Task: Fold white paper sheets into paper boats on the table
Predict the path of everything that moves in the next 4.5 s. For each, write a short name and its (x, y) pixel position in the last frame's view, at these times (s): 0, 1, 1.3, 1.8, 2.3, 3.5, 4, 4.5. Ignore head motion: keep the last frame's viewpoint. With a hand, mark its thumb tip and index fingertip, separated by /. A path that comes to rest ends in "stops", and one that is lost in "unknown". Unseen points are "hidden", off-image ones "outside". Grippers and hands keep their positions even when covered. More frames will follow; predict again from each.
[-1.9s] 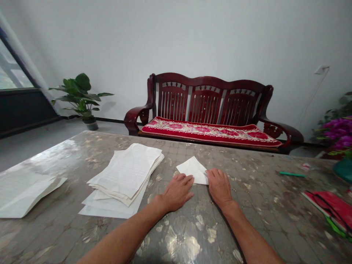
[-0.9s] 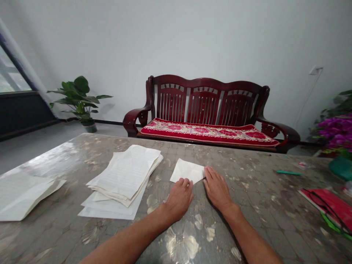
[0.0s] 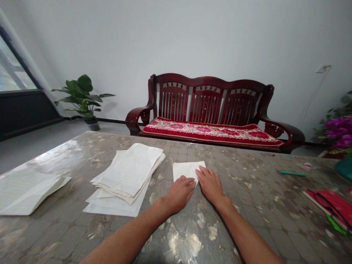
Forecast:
left hand: (192, 191)/(197, 186) (180, 187)/(186, 178) (175, 186)/(191, 180) (186, 182)/(189, 182) (190, 181)/(190, 184) (186, 172)/(186, 174) stops
right hand: (200, 177)/(195, 171) (203, 181)/(196, 176) (203, 180)/(196, 174) (202, 182)/(197, 176) (203, 188)/(199, 189) (202, 187)/(200, 190) (203, 187)/(196, 187) (203, 189)/(195, 186)

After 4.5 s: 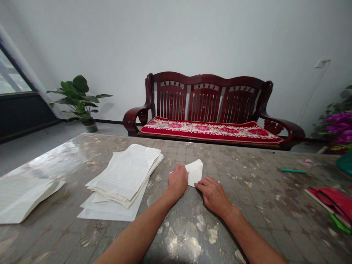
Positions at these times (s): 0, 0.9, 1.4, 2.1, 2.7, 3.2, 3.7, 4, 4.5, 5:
folded white paper sheet: (191, 173) (190, 173) (190, 171) (194, 173) (195, 174) (194, 175) (194, 175) (194, 176) (196, 178) (195, 179)
left hand: (186, 172)/(184, 172) (181, 167)/(179, 165) (200, 188)/(201, 180) (195, 190)/(201, 179) (196, 188)/(201, 181) (198, 193)/(204, 190) (199, 192)/(203, 189) (198, 188)/(200, 186) (190, 179)/(194, 176) (184, 174)/(186, 173)
right hand: (202, 190)/(194, 187) (201, 188)/(193, 186) (201, 188)/(196, 190) (207, 181)/(199, 173) (205, 180)/(202, 177) (209, 176)/(207, 167) (209, 173)/(203, 168) (210, 174)/(205, 174) (207, 175)/(205, 176) (207, 176)/(204, 177)

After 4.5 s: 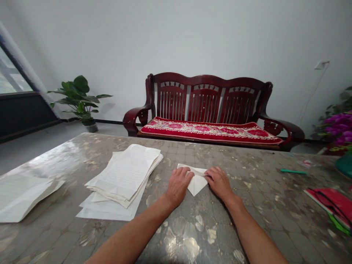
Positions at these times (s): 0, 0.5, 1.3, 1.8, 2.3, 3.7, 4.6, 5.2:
left hand: (190, 179)/(193, 176) (184, 174)/(185, 174) (176, 177)/(180, 178) (193, 190)/(197, 180) (193, 191)/(198, 180) (185, 180)/(185, 172) (186, 170)/(185, 173) (185, 184)/(186, 183)
right hand: (206, 176)/(204, 176) (207, 176)/(203, 177) (210, 181)/(204, 180) (211, 181)/(204, 180) (199, 184)/(193, 172) (206, 181)/(204, 167) (212, 173)/(206, 174) (211, 184)/(206, 185)

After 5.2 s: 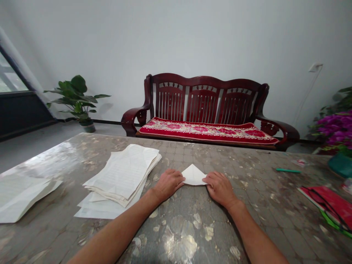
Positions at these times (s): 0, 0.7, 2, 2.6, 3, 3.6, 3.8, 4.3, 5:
left hand: (183, 183)/(184, 182) (180, 176)/(176, 178) (177, 174)/(185, 167) (192, 188)/(194, 175) (195, 192)/(193, 177) (190, 189)/(187, 175) (189, 189)/(185, 175) (196, 192)/(198, 178) (189, 185)/(189, 173)
right hand: (209, 183)/(203, 184) (209, 177)/(210, 181) (210, 177)/(211, 172) (206, 181)/(202, 181) (202, 186)/(197, 181) (194, 192)/(197, 179) (198, 191)/(204, 178) (200, 189)/(206, 178) (198, 188)/(200, 174)

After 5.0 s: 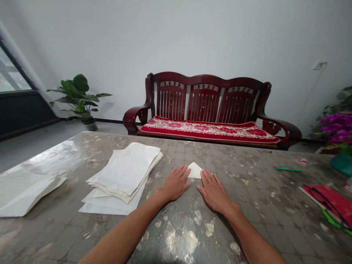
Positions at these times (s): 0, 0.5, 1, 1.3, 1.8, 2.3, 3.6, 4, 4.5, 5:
left hand: (190, 183)/(191, 171) (188, 182)/(188, 170) (185, 176)/(183, 165) (191, 182)/(193, 170) (196, 189)/(197, 175) (196, 189)/(197, 175) (189, 180)/(187, 166) (188, 179)/(191, 166) (186, 175)/(187, 161) (184, 171)/(184, 170)
right hand: (199, 186)/(201, 172) (200, 182)/(204, 170) (200, 180)/(204, 169) (198, 182)/(203, 171) (200, 179)/(202, 169) (192, 175)/(191, 166) (204, 180)/(203, 166) (205, 177)/(202, 167) (207, 178)/(203, 162) (203, 177)/(200, 162)

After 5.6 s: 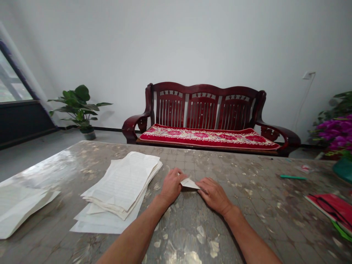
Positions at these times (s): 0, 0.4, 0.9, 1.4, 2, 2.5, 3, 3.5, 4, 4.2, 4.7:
left hand: (180, 181)/(187, 178) (192, 188)/(191, 189) (184, 186)/(190, 187) (188, 191)/(190, 189) (192, 192)/(198, 189) (195, 193)/(201, 188) (195, 193)/(198, 190) (193, 194)/(197, 191) (193, 195)/(195, 193) (193, 190)/(196, 181) (184, 184)/(184, 175)
right hand: (199, 190)/(194, 186) (201, 188)/(194, 180) (209, 192)/(197, 187) (205, 190)/(201, 188) (202, 185)/(202, 185) (202, 184)/(201, 170) (202, 183)/(202, 172) (206, 184)/(203, 174) (206, 188)/(196, 186) (205, 188)/(197, 187) (204, 186)/(201, 190)

